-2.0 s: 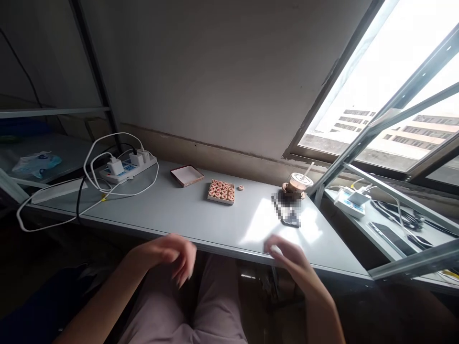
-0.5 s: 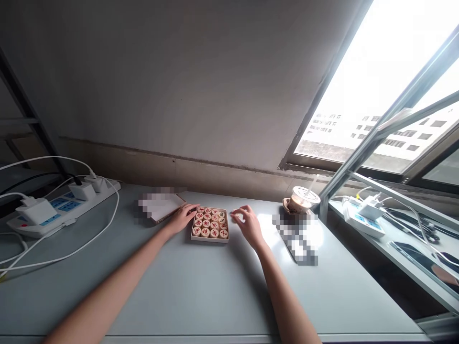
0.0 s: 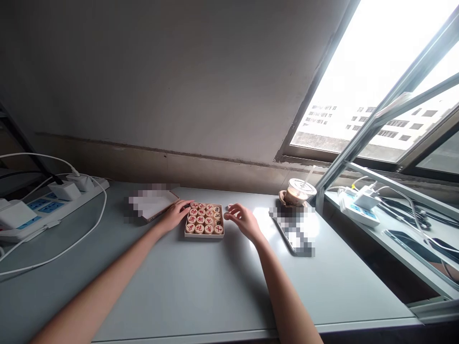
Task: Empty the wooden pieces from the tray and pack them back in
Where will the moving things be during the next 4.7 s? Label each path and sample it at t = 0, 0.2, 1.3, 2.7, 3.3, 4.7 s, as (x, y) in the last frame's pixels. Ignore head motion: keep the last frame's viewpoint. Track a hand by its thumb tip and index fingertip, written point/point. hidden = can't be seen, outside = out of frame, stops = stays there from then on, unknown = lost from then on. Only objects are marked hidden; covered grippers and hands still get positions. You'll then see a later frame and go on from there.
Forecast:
round wooden piece, red character: (227, 216) (236, 217) (254, 217) stops
round wooden piece, red character: (219, 229) (219, 229) (237, 222) (256, 223) stops
round wooden piece, red character: (210, 207) (210, 207) (210, 207) (210, 208) (245, 204) hidden
right hand: (227, 215)/(229, 214) (235, 214)/(238, 216) (237, 218)/(242, 219) (212, 209)/(207, 204) (243, 203)/(243, 201) (217, 221)/(211, 216)

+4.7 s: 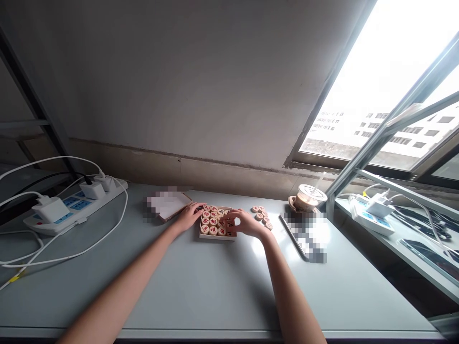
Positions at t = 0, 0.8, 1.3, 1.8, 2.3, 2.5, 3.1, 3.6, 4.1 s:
round wooden piece, red character: (229, 222) (258, 222) (260, 222) (260, 220) hidden hidden hidden hidden hidden
round wooden piece, red character: (222, 230) (222, 230) (222, 230) (221, 230) (230, 224) (252, 225) (258, 226) (264, 228) (264, 228)
round wooden piece, red character: (214, 209) (214, 209) (214, 209) (214, 209) (214, 209) (214, 209) (214, 209) (216, 213) (229, 215)
right hand: (230, 224)/(224, 219) (259, 223)/(259, 220) (259, 220)/(256, 220) (227, 231)/(221, 226) (230, 228)/(229, 225) (250, 227)/(251, 226) (251, 224)/(249, 222) (218, 216)/(213, 211) (229, 214)/(226, 214)

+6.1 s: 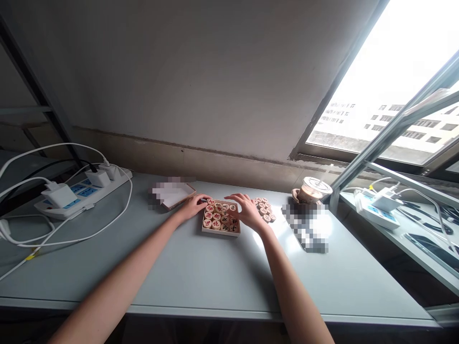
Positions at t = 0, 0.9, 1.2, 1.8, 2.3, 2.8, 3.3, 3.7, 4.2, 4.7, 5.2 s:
round wooden piece, red character: (226, 201) (254, 206) hidden hidden hidden hidden hidden hidden hidden hidden hidden
round wooden piece, red character: (217, 216) (217, 216) (217, 216) (218, 213) (256, 212) hidden hidden hidden hidden hidden hidden
round wooden piece, red character: (216, 225) (216, 225) (216, 225) (216, 225) (216, 225) (216, 225) (232, 213) (257, 219) stops
right hand: (227, 210)/(224, 201) (257, 208)/(253, 205) (253, 206)/(250, 204) (221, 218)/(217, 213) (257, 213)/(254, 211) (228, 222)/(221, 216) (231, 218)/(228, 216) (257, 219)/(253, 216) (258, 217)/(256, 213) (213, 203)/(210, 199) (227, 201)/(227, 200)

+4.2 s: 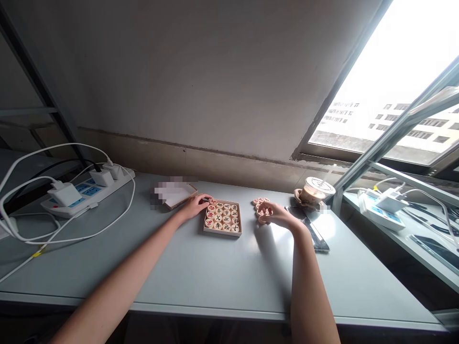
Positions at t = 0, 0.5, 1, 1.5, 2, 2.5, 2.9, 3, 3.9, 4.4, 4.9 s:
round wooden piece, red character: (213, 203) (214, 201) (219, 197) (214, 195) (240, 199) (251, 201) (250, 201) (250, 201) hidden hidden hidden
round wooden piece, red character: (212, 208) (212, 208) (212, 208) (212, 208) (212, 208) (212, 208) (212, 207) (212, 208) (249, 206) hidden hidden
right hand: (260, 217)/(258, 213) (215, 203)/(212, 198) (229, 201)/(229, 200) (222, 194)/(216, 190) (238, 198)/(238, 200) (250, 201)/(248, 198) (216, 212)/(210, 205) (214, 212)/(209, 206) (248, 207)/(249, 207) (240, 209)/(235, 206) (216, 220)/(210, 214)

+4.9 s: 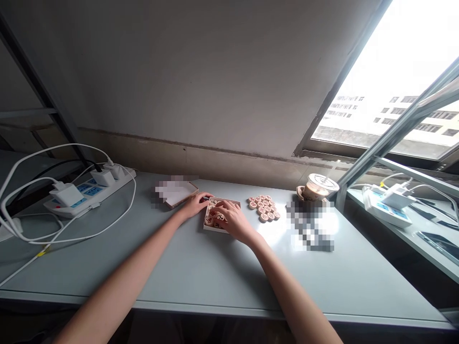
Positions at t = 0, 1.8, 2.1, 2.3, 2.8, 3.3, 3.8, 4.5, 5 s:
round wooden piece, red character: (209, 221) (226, 215) (245, 217) (256, 217) (255, 215) hidden hidden hidden hidden
round wooden piece, black character: (236, 206) (236, 206) (236, 206) (236, 206) (236, 206) (234, 206) (234, 206) (241, 199) (244, 199)
right hand: (217, 218)/(211, 212) (225, 217)/(223, 214) unknown

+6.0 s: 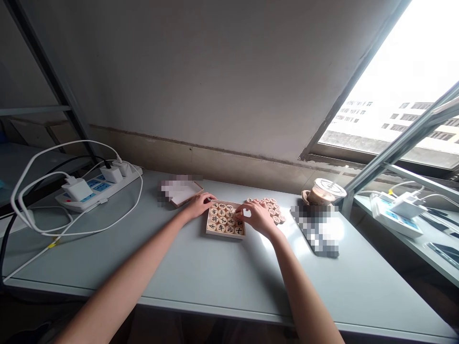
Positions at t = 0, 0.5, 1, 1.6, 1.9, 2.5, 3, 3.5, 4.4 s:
round wooden piece, black character: (238, 214) (250, 205) hidden hidden hidden hidden hidden hidden hidden
round wooden piece, black character: (239, 222) (239, 222) (236, 222) (247, 209) (253, 211) (253, 212) hidden hidden hidden
round wooden piece, black character: (240, 230) (240, 230) (240, 230) (240, 230) (240, 230) (240, 230) (238, 230) (246, 218) (253, 219)
right hand: (237, 212)/(237, 213) (251, 206)/(249, 204) (237, 219)/(235, 218) (244, 214)/(244, 209) (254, 212)/(250, 210) (250, 213)/(249, 210) (240, 233)/(236, 229) (246, 219)/(247, 217) (246, 211)/(244, 208)

